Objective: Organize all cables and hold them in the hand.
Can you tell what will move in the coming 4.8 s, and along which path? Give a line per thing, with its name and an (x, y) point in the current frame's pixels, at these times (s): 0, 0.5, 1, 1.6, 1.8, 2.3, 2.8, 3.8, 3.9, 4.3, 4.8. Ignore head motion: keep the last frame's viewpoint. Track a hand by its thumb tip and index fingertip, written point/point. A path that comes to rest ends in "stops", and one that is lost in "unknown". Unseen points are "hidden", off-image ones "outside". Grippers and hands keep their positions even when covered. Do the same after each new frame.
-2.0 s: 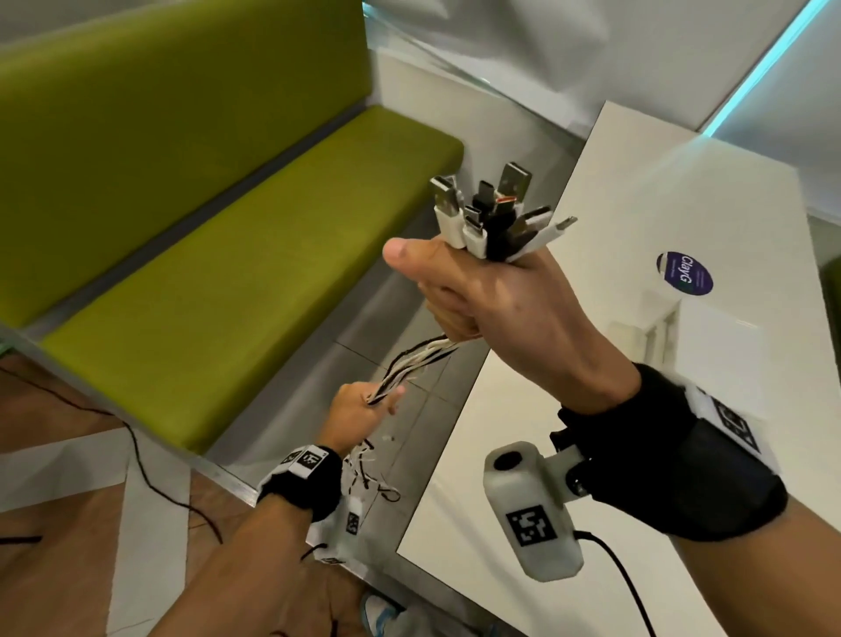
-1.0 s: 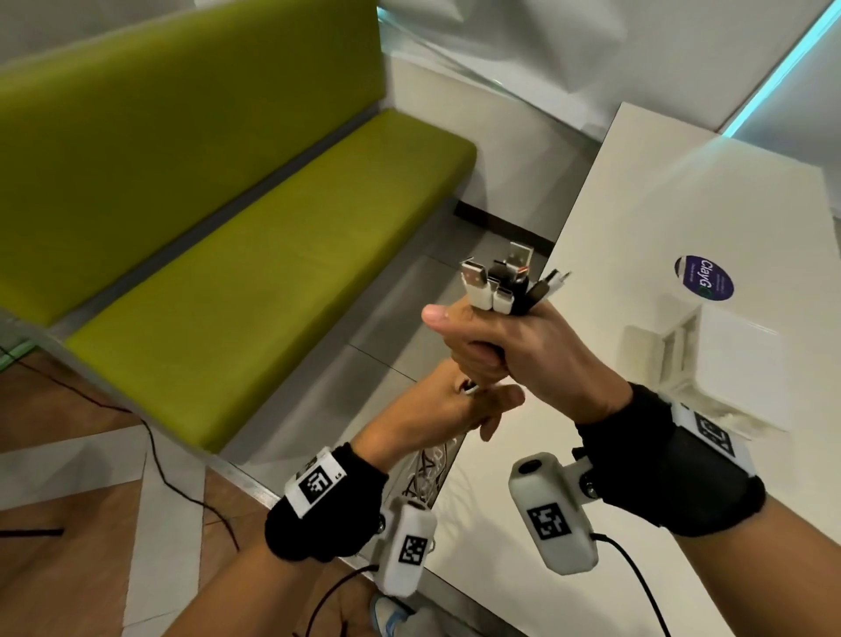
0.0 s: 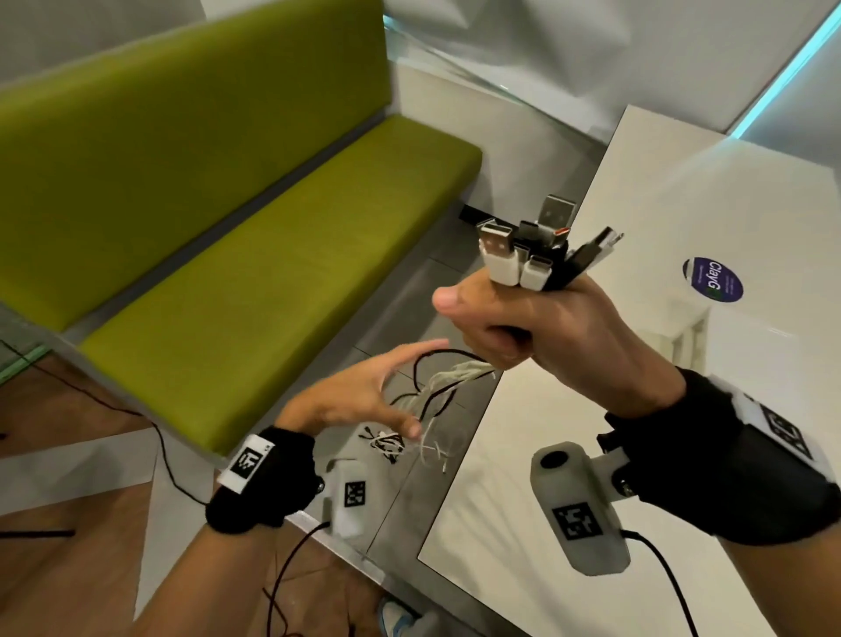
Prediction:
bundle of black and white USB cables: (457, 373) (499, 342) (485, 364) (453, 388) (496, 398) (612, 448) (747, 561) (815, 607) (821, 599) (818, 582) (786, 609)
left hand: (431, 439)/(448, 343) (527, 347)/(519, 396) (502, 349)/(499, 389) (424, 400)/(417, 429) (424, 421)/(422, 431) (457, 438)/(447, 447) (464, 441)/(496, 394) (764, 581)/(700, 547) (772, 576)/(704, 543) (783, 555)/(716, 535) (773, 599)/(694, 568)
right hand: (433, 300)/(528, 336) (467, 250)/(490, 327) (441, 253)/(463, 328) (455, 258)/(519, 324) (541, 258)/(614, 321) (749, 370)/(786, 425) outside outside outside outside (807, 553)/outside

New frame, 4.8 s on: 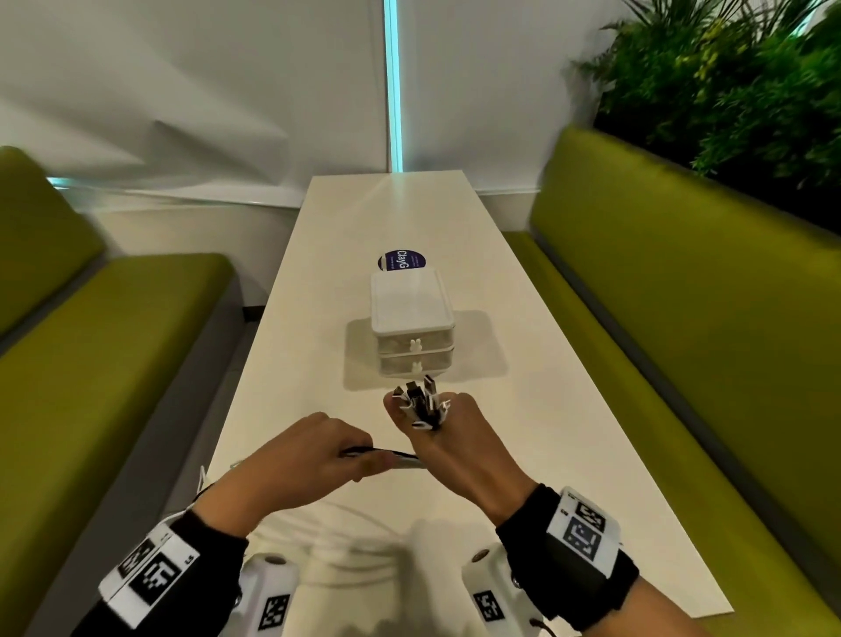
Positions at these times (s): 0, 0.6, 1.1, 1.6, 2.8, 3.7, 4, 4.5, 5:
bundle of black and white USB cables: (405, 457) (396, 388) (384, 409) (373, 443) (413, 390) (400, 452) (389, 448) (389, 446) (403, 458)
left hand: (396, 457)/(350, 479) (385, 406)/(393, 431) (373, 432)/(354, 439) (355, 460)/(363, 444) (365, 397)/(358, 440) (401, 396)/(428, 407) (394, 394)/(411, 417) (380, 424)/(353, 483) (416, 474)/(373, 494)
right hand: (386, 400)/(431, 442) (362, 377)/(373, 431) (349, 412)/(387, 455) (335, 462)/(372, 485) (390, 369)/(388, 419) (375, 377)/(332, 395) (360, 373)/(341, 420) (379, 355)/(394, 418) (393, 349)/(416, 416)

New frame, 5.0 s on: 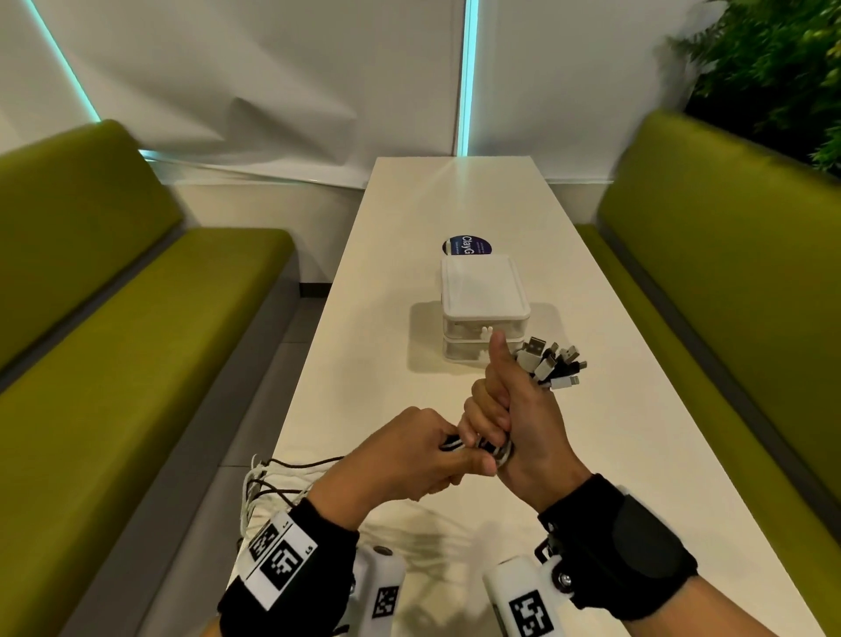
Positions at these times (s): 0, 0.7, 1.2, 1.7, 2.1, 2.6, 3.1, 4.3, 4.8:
bundle of black and white USB cables: (491, 447) (465, 402) (466, 413) (476, 417) (495, 437) (477, 441) (471, 409) (459, 407) (450, 416)
left hand: (501, 465)/(454, 478) (395, 405)/(349, 410) (405, 434)/(356, 430) (482, 445)/(473, 422) (460, 444)/(415, 460) (467, 445)/(475, 432) (455, 442)/(457, 444) (425, 432)/(430, 430) (392, 419)/(357, 452)
right hand: (492, 333)/(511, 405) (520, 304)/(540, 373) (504, 320)/(527, 380) (507, 314)/(534, 375) (512, 333)/(545, 392) (439, 381)/(442, 405) (428, 383)/(436, 420) (461, 415)/(497, 427) (469, 418)/(500, 422)

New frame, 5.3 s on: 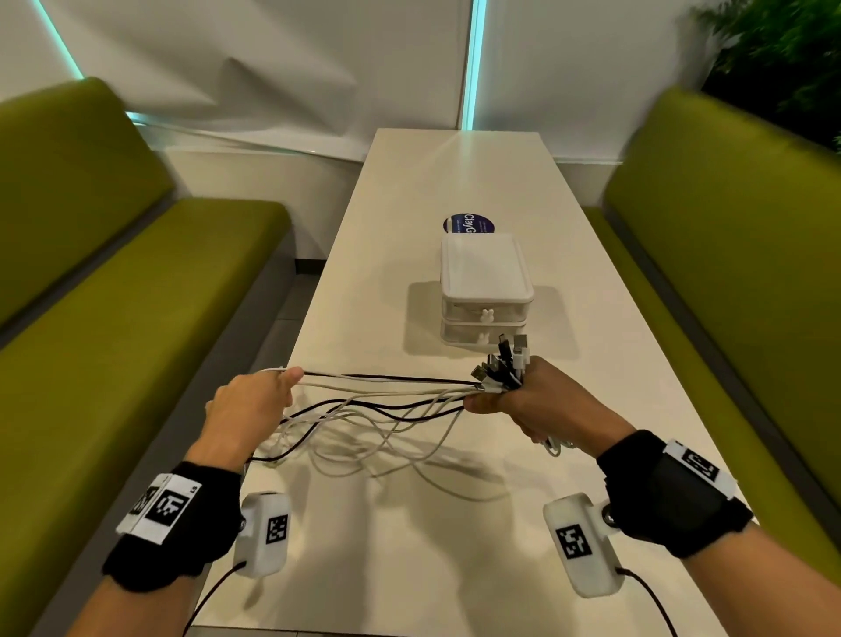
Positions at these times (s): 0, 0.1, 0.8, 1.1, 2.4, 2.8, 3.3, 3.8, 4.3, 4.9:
bundle of black and white USB cables: (427, 401) (427, 402) (439, 368) (431, 371) (482, 368) (490, 351) (503, 364) (479, 398) (478, 388) (478, 384)
left hand: (277, 371)/(284, 399) (285, 368)/(280, 396) (286, 422)/(232, 388) (235, 452)/(223, 466) (457, 397)/(441, 410) (437, 380)/(432, 395) (441, 344)/(432, 392) (453, 360)/(466, 412) (468, 348)/(486, 393) (513, 440)/(499, 408)
right hand: (465, 399)/(487, 399) (464, 400)/(487, 401) (499, 355)/(534, 370) (477, 353)/(501, 365) (455, 387)/(464, 395) (465, 364)/(477, 373) (455, 354)/(455, 378) (443, 349)/(424, 338) (451, 333)/(429, 340) (465, 320)/(465, 385)

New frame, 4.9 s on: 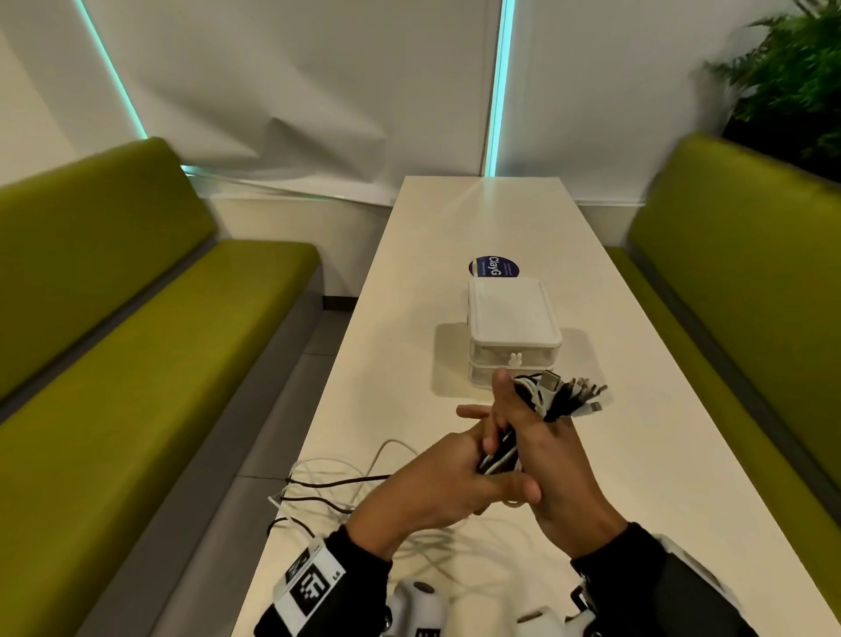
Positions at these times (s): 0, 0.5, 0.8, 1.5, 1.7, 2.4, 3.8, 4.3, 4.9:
bundle of black and white USB cables: (513, 433) (521, 420) (529, 420) (524, 436) (533, 447) (478, 448) (498, 472) (522, 447) (519, 477)
left hand: (550, 493)/(534, 459) (531, 490)/(530, 485) (521, 488)/(515, 482) (533, 490)/(505, 477) (504, 506)/(467, 493) (462, 490)/(463, 486) (459, 480)/(431, 469) (461, 470)/(427, 479) (472, 422)/(460, 472)
right hand: (500, 370)/(500, 434) (485, 401)/(463, 407) (497, 392)/(487, 424) (500, 384)/(511, 429) (511, 374)/(532, 423) (440, 443)/(447, 448) (455, 499)/(463, 506) (471, 447)/(507, 474) (476, 433)/(466, 431)

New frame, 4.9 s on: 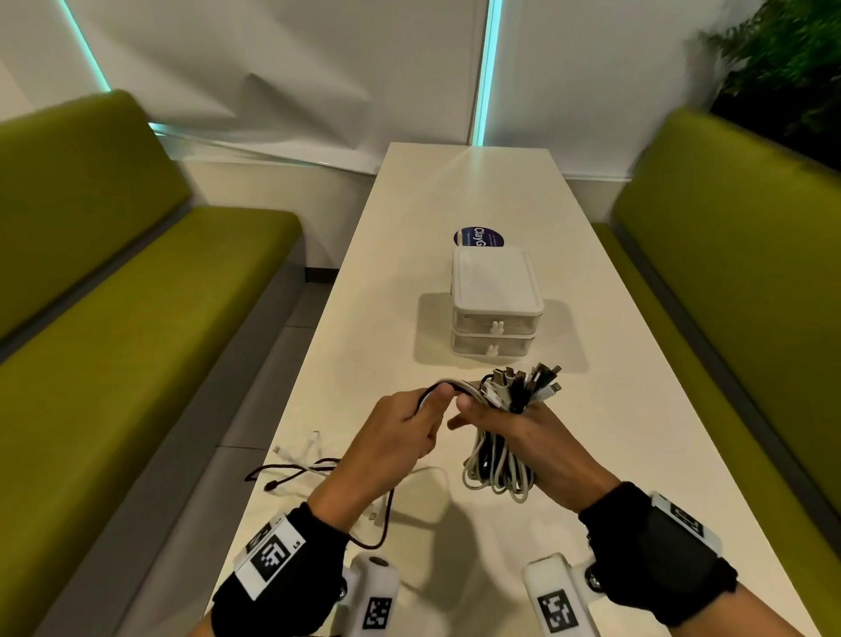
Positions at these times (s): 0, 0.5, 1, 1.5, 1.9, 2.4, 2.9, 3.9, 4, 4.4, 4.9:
bundle of black and white USB cables: (497, 436) (479, 442) (475, 437) (483, 415) (490, 421) (482, 418) (474, 404) (491, 419) (478, 425) (479, 430) (478, 435)
left hand: (451, 383)/(439, 432) (461, 385)/(484, 413) (445, 390)/(460, 399) (496, 455)/(485, 449) (522, 488)/(494, 488) (499, 487)/(486, 479) (486, 464)/(487, 427) (434, 501)/(409, 491) (432, 510)/(419, 488) (442, 469)/(421, 487) (451, 447)/(465, 458)
right hand: (455, 395)/(446, 394) (438, 415)/(428, 377) (432, 402)/(423, 383) (456, 368)/(460, 390) (458, 374)/(482, 424) (448, 382)/(432, 382) (445, 380)/(436, 375) (447, 400)/(478, 420) (441, 412)/(467, 436) (439, 423)/(465, 442) (423, 415)/(449, 439)

